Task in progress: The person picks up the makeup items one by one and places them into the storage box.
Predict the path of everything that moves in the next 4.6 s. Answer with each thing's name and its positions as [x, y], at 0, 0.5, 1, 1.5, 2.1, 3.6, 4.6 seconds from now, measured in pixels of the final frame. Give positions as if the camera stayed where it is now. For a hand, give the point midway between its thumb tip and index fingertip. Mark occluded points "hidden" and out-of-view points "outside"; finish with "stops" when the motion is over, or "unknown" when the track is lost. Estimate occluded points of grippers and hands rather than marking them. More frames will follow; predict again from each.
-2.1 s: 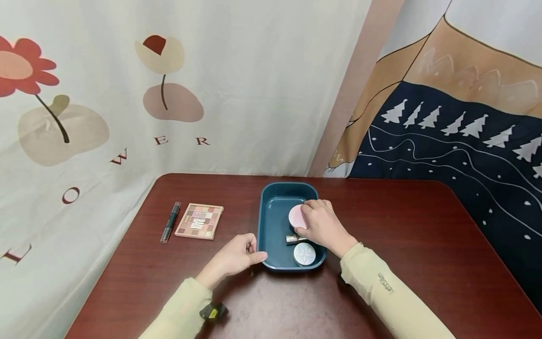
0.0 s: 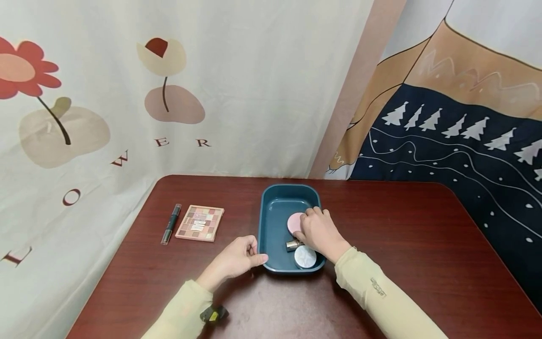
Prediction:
left hand: [253, 259] [252, 259] [253, 259] [253, 259] [253, 258] [242, 251] [204, 228]
right hand: [292, 229] [298, 228] [305, 225] [314, 230] [315, 248] [316, 257] [316, 257]

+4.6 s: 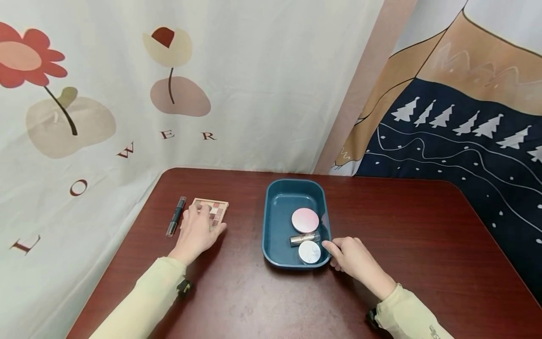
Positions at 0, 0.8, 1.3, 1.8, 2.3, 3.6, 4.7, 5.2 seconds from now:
square eyeshadow palette: [204, 216] [205, 216] [206, 216] [207, 214] [215, 209] [238, 203] [261, 205] [274, 207]
left hand: [209, 222] [207, 217] [204, 216] [204, 216] [211, 215] [234, 208] [258, 211] [270, 213]

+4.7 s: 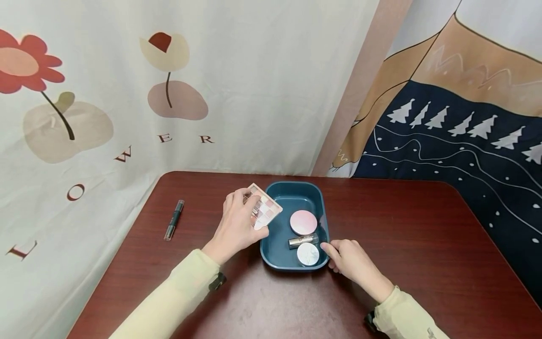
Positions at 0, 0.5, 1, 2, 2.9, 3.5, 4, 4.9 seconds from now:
square eyeshadow palette: [258, 207] [271, 208] [282, 211] [296, 215] [294, 216] [294, 217] [292, 215] [291, 212]
left hand: [256, 214] [268, 215] [278, 218] [292, 220] [294, 220] [292, 221] [291, 218] [288, 216]

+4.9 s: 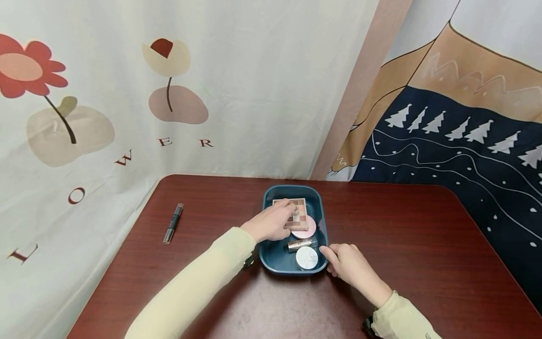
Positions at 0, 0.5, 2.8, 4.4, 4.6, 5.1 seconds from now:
left hand: [287, 219] [274, 219] [191, 215] [172, 215] stops

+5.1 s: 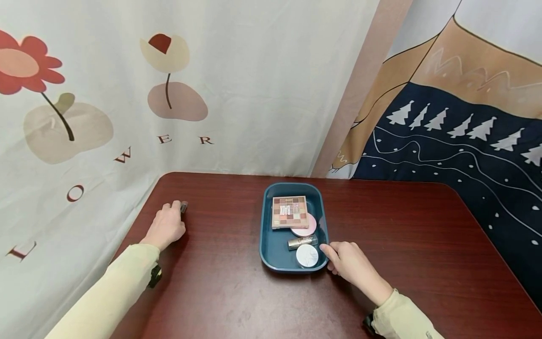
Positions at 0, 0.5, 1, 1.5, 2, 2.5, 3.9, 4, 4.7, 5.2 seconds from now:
black makeup stick: [179, 217] [187, 216] [194, 214] [201, 215] [209, 216] [223, 216] [260, 215] [263, 214] [277, 224] [281, 230]
left hand: [171, 216] [179, 213] [187, 210] [195, 209] [203, 208] [219, 209] [258, 206] [261, 206] [276, 214] [278, 221]

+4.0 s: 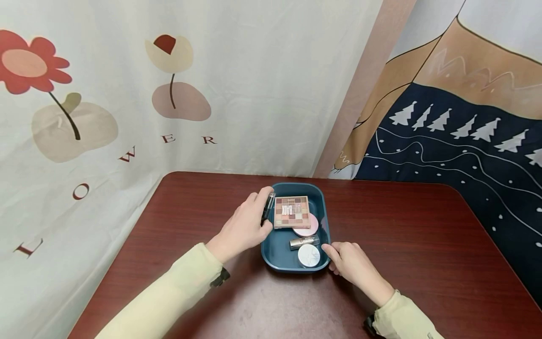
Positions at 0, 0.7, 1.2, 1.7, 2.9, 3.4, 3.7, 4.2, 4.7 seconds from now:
black makeup stick: [265, 214] [279, 224] [283, 229] [284, 235] hidden hidden hidden hidden hidden
left hand: [263, 206] [278, 214] [280, 221] [279, 227] [277, 223] [276, 222] [277, 225] [276, 223] [277, 228]

